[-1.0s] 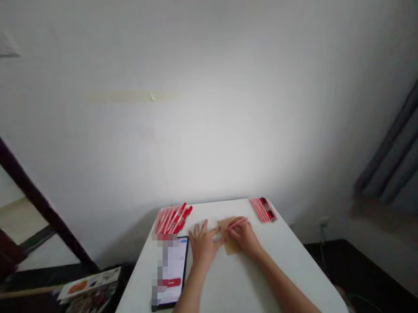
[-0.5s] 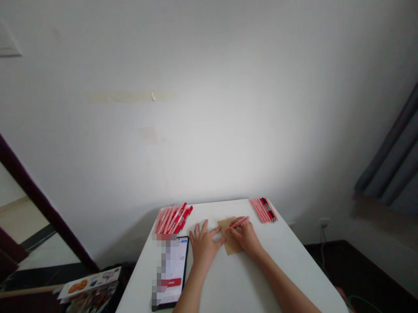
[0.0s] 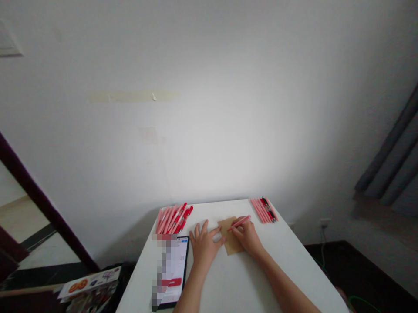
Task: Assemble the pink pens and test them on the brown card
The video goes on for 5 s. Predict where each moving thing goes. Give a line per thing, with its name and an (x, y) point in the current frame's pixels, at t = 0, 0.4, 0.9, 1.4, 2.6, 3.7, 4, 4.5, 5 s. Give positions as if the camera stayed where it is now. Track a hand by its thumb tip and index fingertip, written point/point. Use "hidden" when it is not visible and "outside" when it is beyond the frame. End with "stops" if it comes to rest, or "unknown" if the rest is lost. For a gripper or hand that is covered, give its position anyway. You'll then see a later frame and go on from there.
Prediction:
pink pen: (240, 223) (241, 222) (238, 224) (238, 224) (242, 220) (246, 219) (247, 218) (248, 218) (248, 224)
brown card: (231, 236) (231, 236) (231, 236) (231, 236) (232, 236) (223, 219) (222, 217) stops
right hand: (233, 228)/(231, 229) (234, 227)/(232, 228) (229, 229)/(229, 229) (230, 229)/(230, 229) (235, 223)/(233, 225) (239, 220)/(237, 222) (239, 219)/(237, 220) (242, 216)/(239, 218) (253, 211)/(246, 214)

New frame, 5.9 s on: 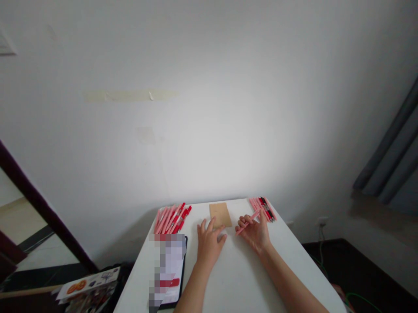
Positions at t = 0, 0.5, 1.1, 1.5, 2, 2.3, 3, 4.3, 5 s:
pink pen: (248, 223) (245, 218) (227, 225) (228, 225) (231, 223) (232, 222) (244, 215) (251, 208) (252, 208)
left hand: (224, 235)/(225, 226) (224, 235)/(225, 226) (221, 226)/(223, 220) (218, 224)/(220, 222) (217, 223)/(218, 220) (219, 219)/(221, 216) (230, 210)/(231, 204) (249, 208)/(247, 203) (250, 208)/(248, 203)
right hand: (264, 210)/(253, 226) (246, 211)/(240, 211) (234, 230)/(231, 230) (237, 227)/(233, 225) (241, 226)/(237, 223) (244, 226)/(239, 223) (255, 220)/(250, 217) (257, 217)/(255, 218) (259, 217)/(256, 219)

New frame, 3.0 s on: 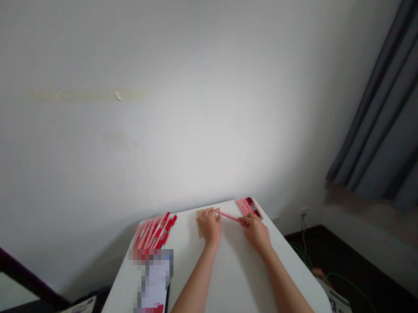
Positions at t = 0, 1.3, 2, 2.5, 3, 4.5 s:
pink pen: (233, 218) (239, 211) (240, 210) (240, 209) (241, 215) (241, 215)
left hand: (218, 215)/(219, 209) (236, 211)/(235, 206) (238, 211)/(235, 206) (239, 211)/(236, 205) (226, 212)/(225, 206) (165, 232)/(166, 231)
right hand: (243, 222)/(238, 220) (245, 219)/(243, 220) (247, 219)/(244, 221) (247, 219)/(245, 220) (244, 221)/(242, 221) (217, 236)/(213, 236)

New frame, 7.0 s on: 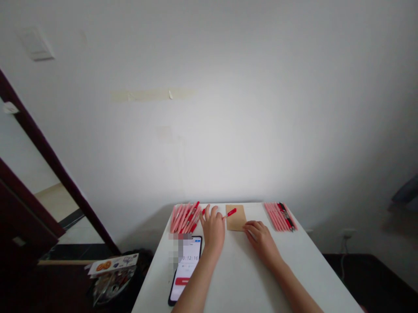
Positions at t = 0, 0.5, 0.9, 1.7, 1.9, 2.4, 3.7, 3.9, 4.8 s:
clear pen with red grip: (223, 217) (240, 229) (247, 233) (247, 234) (247, 234) (247, 235) (246, 235) (245, 236) (247, 233)
left hand: (222, 218)/(223, 219) (236, 230)/(239, 229) (241, 236)/(242, 232) (233, 235)/(235, 233) (232, 234)/(235, 233) (231, 236)/(235, 237) (230, 234)/(233, 236) stops
right hand: (247, 231)/(243, 228) (254, 226)/(250, 220) (258, 231)/(254, 231) (260, 233)/(256, 233) (260, 233)/(256, 233) (260, 234)/(256, 233) (258, 236)/(255, 235) (258, 237)/(254, 234) (260, 232)/(257, 231)

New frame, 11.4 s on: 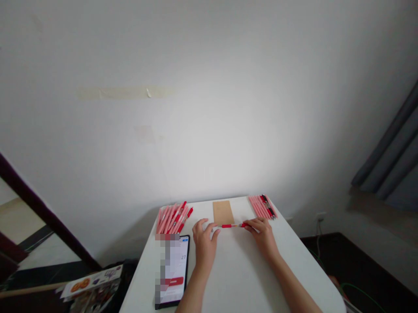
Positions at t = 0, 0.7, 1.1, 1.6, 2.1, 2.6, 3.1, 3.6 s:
left hand: (216, 230)/(217, 225) (214, 228)/(216, 227) (211, 228)/(214, 225) (213, 232)/(215, 233) (213, 233)/(214, 235) (212, 233)/(214, 234) (212, 233)/(214, 234) (214, 230)/(215, 231)

